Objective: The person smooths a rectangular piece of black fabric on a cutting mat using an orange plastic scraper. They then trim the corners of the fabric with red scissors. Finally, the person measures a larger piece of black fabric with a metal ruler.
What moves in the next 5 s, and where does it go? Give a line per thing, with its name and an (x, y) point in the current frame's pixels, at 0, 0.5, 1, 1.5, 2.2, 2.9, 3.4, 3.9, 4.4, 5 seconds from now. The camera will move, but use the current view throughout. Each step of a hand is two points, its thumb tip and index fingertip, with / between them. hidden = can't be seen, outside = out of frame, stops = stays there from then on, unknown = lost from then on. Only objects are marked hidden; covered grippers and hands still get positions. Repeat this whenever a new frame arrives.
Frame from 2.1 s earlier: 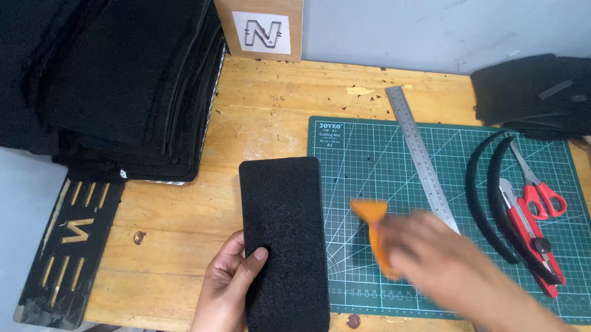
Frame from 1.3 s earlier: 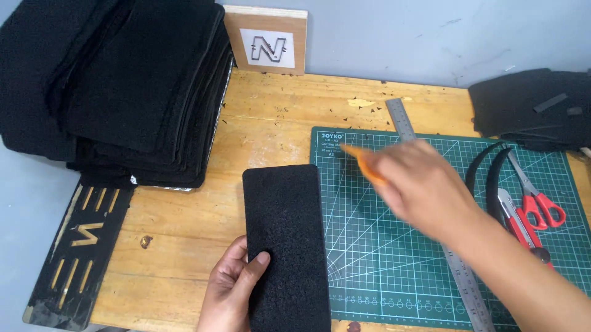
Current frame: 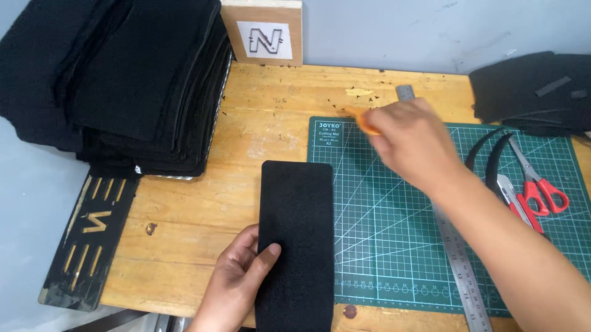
rectangular black fabric piece: (296, 247) (353, 209) (355, 202) (355, 202) (354, 205) (351, 202) (352, 167) (341, 205) stops
orange plastic scraper: (361, 120) (434, 164) (367, 258) (370, 157) (344, 146) (339, 174) (320, 188) (344, 176) (347, 177) (341, 170)
left hand: (276, 248)/(283, 230) (326, 212)/(294, 161) (363, 316)/(353, 263) (361, 320)/(349, 266) (358, 315)/(349, 266) (360, 312)/(346, 266) (358, 310)/(346, 262) (356, 309)/(347, 264) (354, 304)/(345, 266) (353, 303)/(345, 265)
right hand: (365, 133)/(367, 127) (441, 173)/(445, 174) (389, 304)/(365, 269) (383, 183)/(368, 163) (355, 163)/(340, 151) (354, 195)/(338, 180) (339, 208)/(318, 194) (357, 195)/(344, 181) (358, 198)/(346, 182) (358, 192)/(341, 177)

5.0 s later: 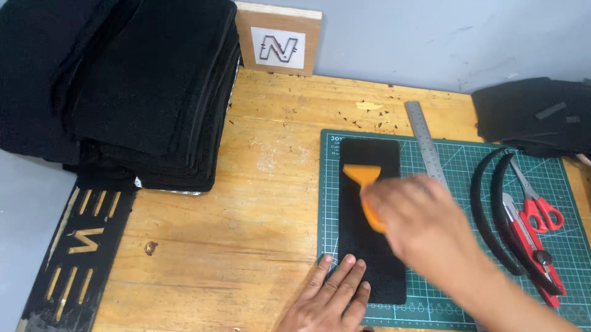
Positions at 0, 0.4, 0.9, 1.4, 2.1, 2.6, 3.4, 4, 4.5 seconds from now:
rectangular black fabric piece: (359, 222) (371, 219) (372, 221) (372, 221) (351, 233) (340, 242) (361, 232) (362, 228) (360, 227)
orange plastic scraper: (366, 188) (388, 162) (400, 152) (394, 180) (426, 254) (417, 256) (396, 238) (373, 196) (372, 213)
left hand: (380, 327)/(366, 285) (379, 326)/(366, 285) outside/(366, 285) outside/(368, 283) (380, 327)/(372, 284) outside/(361, 270) outside/(364, 282) outside/(372, 285) outside/(374, 286)
right hand: (383, 211)/(366, 195) (395, 177)/(390, 167) (409, 167)/(401, 152) (411, 203)/(393, 185) (437, 259)/(423, 246) (425, 263)/(413, 254) (417, 266)/(399, 240) (388, 221)/(367, 202) (388, 238)/(366, 219)

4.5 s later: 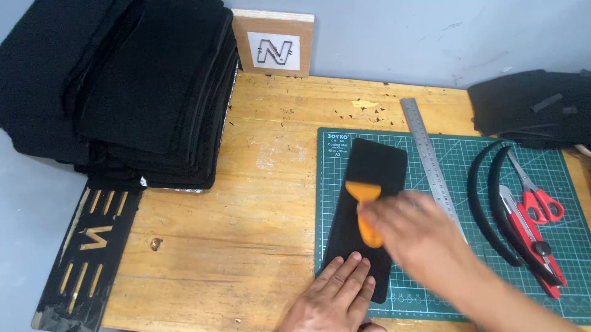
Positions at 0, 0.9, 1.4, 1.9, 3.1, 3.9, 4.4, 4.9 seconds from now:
rectangular black fabric piece: (356, 220) (366, 217) (362, 218) (362, 224) (358, 235) (373, 202) (361, 220) (362, 216)
orange plastic scraper: (366, 205) (401, 161) (385, 175) (353, 170) (299, 162) (272, 211) (270, 133) (295, 91)
metal ruler: (442, 194) (442, 194) (442, 194) (442, 194) (442, 194) (442, 194) (442, 194) (410, 123)
left hand: (387, 329)/(371, 278) (385, 328)/(369, 276) (380, 321)/(372, 280) (363, 304)/(375, 282) (364, 302)/(374, 282) (366, 310)/(377, 279) (364, 290)/(373, 278) (367, 288)/(373, 277)
right hand: (382, 229)/(360, 211) (415, 180)/(402, 161) (390, 193)/(383, 176) (369, 191)/(351, 175) (311, 180)/(294, 171) (279, 244)/(264, 219) (272, 137)/(262, 136) (300, 82)/(296, 94)

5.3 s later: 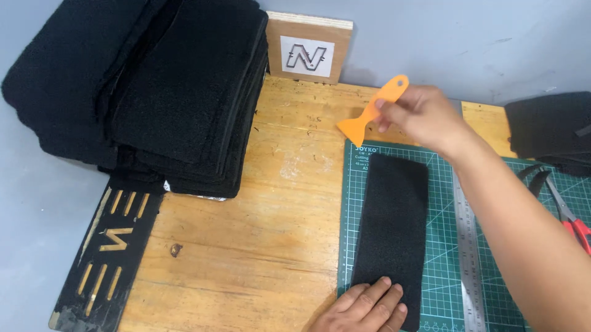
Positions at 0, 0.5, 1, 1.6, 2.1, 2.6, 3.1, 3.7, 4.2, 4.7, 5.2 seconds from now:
orange plastic scraper: (371, 112) (405, 101) (443, 107) (440, 105) (417, 100) (383, 89) (357, 147) (411, 155) (442, 175) (421, 264) (415, 241)
left hand: (395, 316)/(403, 304) (394, 320)/(406, 308) (397, 321)/(407, 310) (395, 320)/(408, 308) (394, 315)/(408, 307) (393, 315)/(406, 305) (396, 324)/(407, 312) (394, 326)/(405, 310) outside/(403, 304) outside/(397, 297) outside/(396, 299)
right hand: (378, 104)/(370, 112) (409, 99)/(401, 106) (451, 109)/(453, 108) (460, 119)/(443, 104) (441, 114)/(422, 100) (392, 96)/(385, 84) (368, 157)/(360, 152) (416, 160)/(408, 153) (460, 166)/(447, 172) (429, 291)/(425, 265) (440, 270)/(415, 249)

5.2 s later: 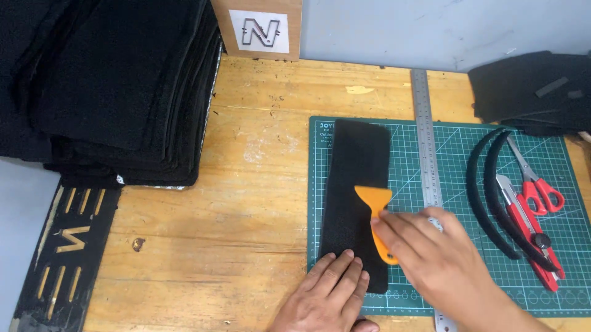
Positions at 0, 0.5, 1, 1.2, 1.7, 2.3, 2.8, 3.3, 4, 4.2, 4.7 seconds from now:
rectangular black fabric piece: (356, 205) (355, 208) (357, 200) (352, 210) (354, 206) (352, 173) (352, 209) (352, 209) (346, 226) (342, 224) (333, 231)
orange plastic scraper: (377, 214) (381, 144) (348, 207) (342, 159) (346, 244) (334, 209) (353, 126) (378, 147) (417, 227) (408, 253) (424, 251)
left hand: (382, 328)/(365, 273) (376, 323)/(363, 275) (364, 305)/(364, 276) (364, 309)/(364, 276) (355, 294)/(365, 279) (376, 322)/(362, 271) (376, 328)/(363, 272) (377, 331)/(362, 274) outside/(379, 264) (375, 301)/(341, 249) (368, 299)/(325, 248)
right hand: (402, 239)/(377, 221) (390, 167)/(376, 153) (374, 231)/(347, 214) (355, 185)/(337, 170) (368, 275)/(349, 251) (350, 236)/(329, 216) (360, 140)/(350, 129) (390, 170)/(375, 153) (422, 240)/(412, 224) (413, 269)/(406, 251) (430, 265)/(424, 246)

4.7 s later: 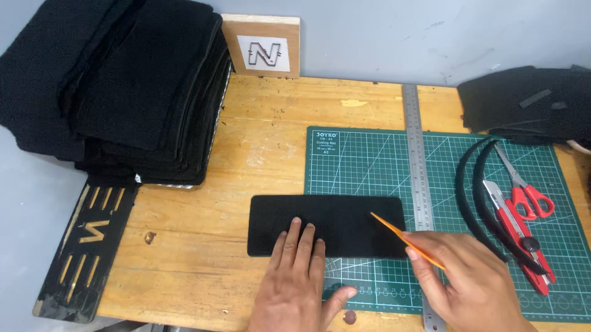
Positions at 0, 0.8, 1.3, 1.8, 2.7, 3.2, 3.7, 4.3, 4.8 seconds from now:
rectangular black fabric piece: (328, 226) (337, 221) (341, 222) (343, 221) (327, 221) (341, 223) (341, 224) (342, 224) (345, 228)
orange plastic scraper: (407, 241) (374, 232) (360, 222) (364, 172) (332, 211) (340, 159) (359, 187) (448, 172) (445, 185)
left hand: (358, 290)/(320, 242) (383, 315)/(353, 246) (386, 328)/(357, 251) (386, 327)/(357, 250) (363, 294)/(358, 254) (350, 281)/(355, 252) (351, 279)/(357, 251) (378, 325)/(360, 256) (346, 213)/(311, 234)
right hand: (412, 254)/(407, 237) (397, 264)/(376, 237) (383, 249)/(358, 229) (376, 196)/(359, 179) (350, 237)/(327, 219) (349, 177)/(336, 163) (372, 209)/(357, 191) (459, 154)/(467, 124) (454, 167)/(465, 140)

